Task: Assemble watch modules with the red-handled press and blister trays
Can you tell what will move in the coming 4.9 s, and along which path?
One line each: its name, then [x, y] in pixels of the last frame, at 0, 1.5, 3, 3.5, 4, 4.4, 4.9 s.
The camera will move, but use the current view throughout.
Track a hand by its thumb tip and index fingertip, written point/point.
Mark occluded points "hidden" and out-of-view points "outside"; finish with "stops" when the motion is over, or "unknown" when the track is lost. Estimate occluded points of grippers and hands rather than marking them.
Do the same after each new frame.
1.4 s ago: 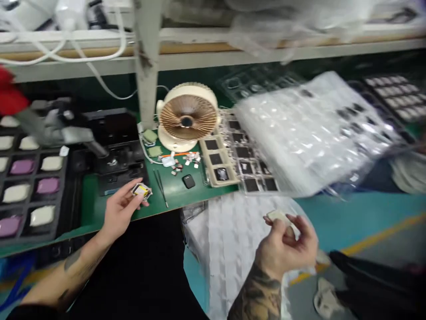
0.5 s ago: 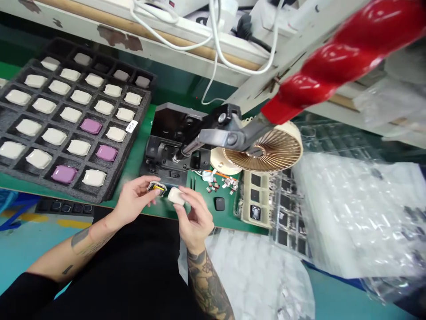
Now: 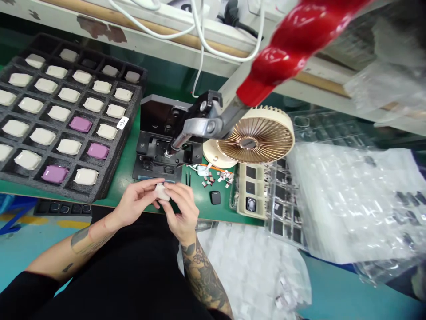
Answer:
watch module with yellow battery: [158, 192] [152, 176] hidden hidden hidden hidden [161, 193]
white watch back cover: [162, 191] [154, 173] hidden hidden hidden hidden [162, 191]
left hand: [161, 193]/[166, 181] [157, 180]/[155, 169] [152, 191]/[160, 182] [148, 194]/[154, 188] [154, 181]/[156, 177] [160, 169]/[161, 160] [166, 195]/[162, 187]
right hand: [162, 199]/[163, 191] [249, 157]/[248, 133] unknown

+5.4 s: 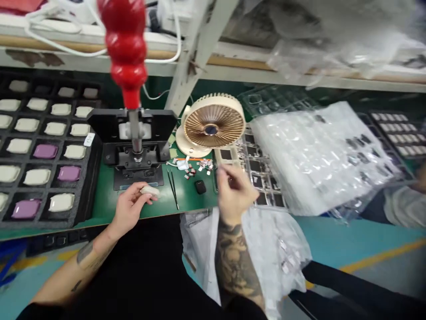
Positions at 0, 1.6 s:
watch module with yellow battery: [150, 191] [106, 208]
white watch back cover: [150, 189] [103, 209]
left hand: [150, 191]/[150, 187] [107, 215]/[104, 189]
right hand: [219, 169]/[217, 165] [162, 193]/[166, 179]

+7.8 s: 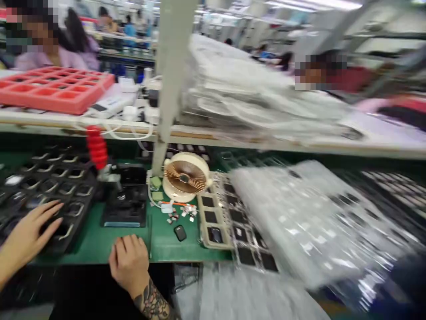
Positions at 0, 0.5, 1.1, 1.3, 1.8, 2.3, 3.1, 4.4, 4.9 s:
black foam tray of dark-screen watches: hidden [50, 192] [58, 191] [62, 190] [48, 189] stops
black tweezers: [150, 236] [150, 236] [150, 236] [151, 235] [154, 233] [159, 240] [148, 240] [160, 234] [241, 171]
watch module with yellow battery: [63, 231] [63, 231] [63, 231] [63, 231] [64, 226] [53, 219] [119, 223] [119, 222] [124, 232]
right hand: [112, 250]/[114, 247] [116, 251]/[111, 246] [148, 227]/[153, 215] unknown

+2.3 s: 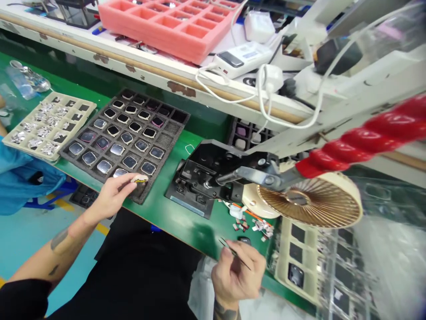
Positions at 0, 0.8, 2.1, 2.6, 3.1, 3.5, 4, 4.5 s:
black tweezers: [236, 254] [223, 245] [241, 248] outside [236, 244] [210, 226] stops
watch module with yellow battery: [140, 180] [193, 210] [191, 208] [192, 219] [192, 218] [192, 217] [201, 221] [201, 224]
small black watch part: hidden hidden hidden hidden hidden hidden [254, 263] outside
left hand: [139, 184]/[148, 179] [199, 212]/[193, 209] [192, 204]/[191, 198] [194, 220]/[192, 209] [196, 219]/[193, 216] [196, 221]/[192, 215] [205, 222]/[203, 210] [203, 228]/[204, 215]
right hand: [224, 243]/[225, 240] [212, 234]/[214, 228] [244, 246]/[234, 241] outside [240, 257]/[242, 244] [238, 252]/[240, 236] [248, 255]/[253, 249] outside/[368, 318]

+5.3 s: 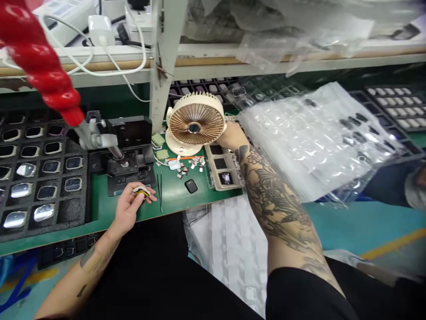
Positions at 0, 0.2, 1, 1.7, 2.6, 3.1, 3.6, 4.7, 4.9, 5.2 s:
watch module with yellow battery: [141, 192] [141, 191] [150, 198] [151, 200] [149, 200] [146, 201] [151, 201] [152, 194] [155, 195] [136, 198]
white watch back cover: hidden hidden hidden hidden hidden hidden hidden [268, 229] [203, 209] [139, 198]
left hand: [144, 191]/[145, 188] [144, 192]/[144, 187] [153, 202]/[155, 195] [153, 202]/[156, 195] [155, 201]/[157, 203] [151, 202]/[151, 206] [161, 208]/[151, 196] [157, 198]/[152, 182] [158, 199]/[156, 183] [139, 206]/[139, 185]

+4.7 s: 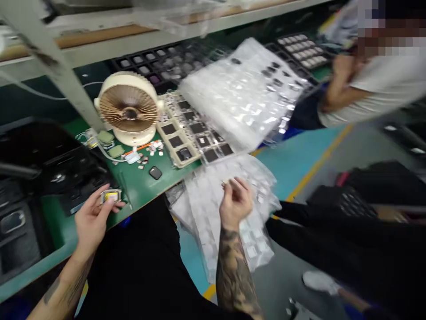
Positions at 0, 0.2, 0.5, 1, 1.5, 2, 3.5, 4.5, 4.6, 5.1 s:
red-handled press lever: outside outside outside outside outside outside [92, 168] [60, 183] stops
black tweezers: [125, 188] [125, 188] [125, 188] [125, 188] [125, 188] [125, 188] hidden [123, 202] [123, 201] [125, 198]
watch module with yellow battery: [111, 196] [113, 196] [89, 208] [78, 211] [90, 210] [72, 213] [19, 216] hidden hidden hidden
white watch back cover: [226, 186] [163, 191] [90, 207] [78, 209] [90, 208] [70, 210] [17, 215] hidden hidden hidden
watch module with yellow battery: [12, 221] [12, 221] [12, 221] [12, 221] [12, 221] [12, 221] hidden [92, 206] stops
left hand: [115, 198]/[109, 184] [114, 199]/[113, 183] [93, 215]/[90, 193] [76, 213]/[79, 196] [90, 214]/[91, 205] [70, 215]/[74, 206] [9, 223]/[20, 212] [94, 206]/[95, 195] stops
right hand: [225, 183]/[228, 176] [167, 197]/[167, 188] [98, 211]/[85, 205] [90, 213]/[74, 202] [90, 206]/[89, 208] [68, 178]/[57, 176] [109, 192]/[103, 184] [106, 205]/[96, 203] [106, 206]/[94, 205] [111, 201]/[109, 200]

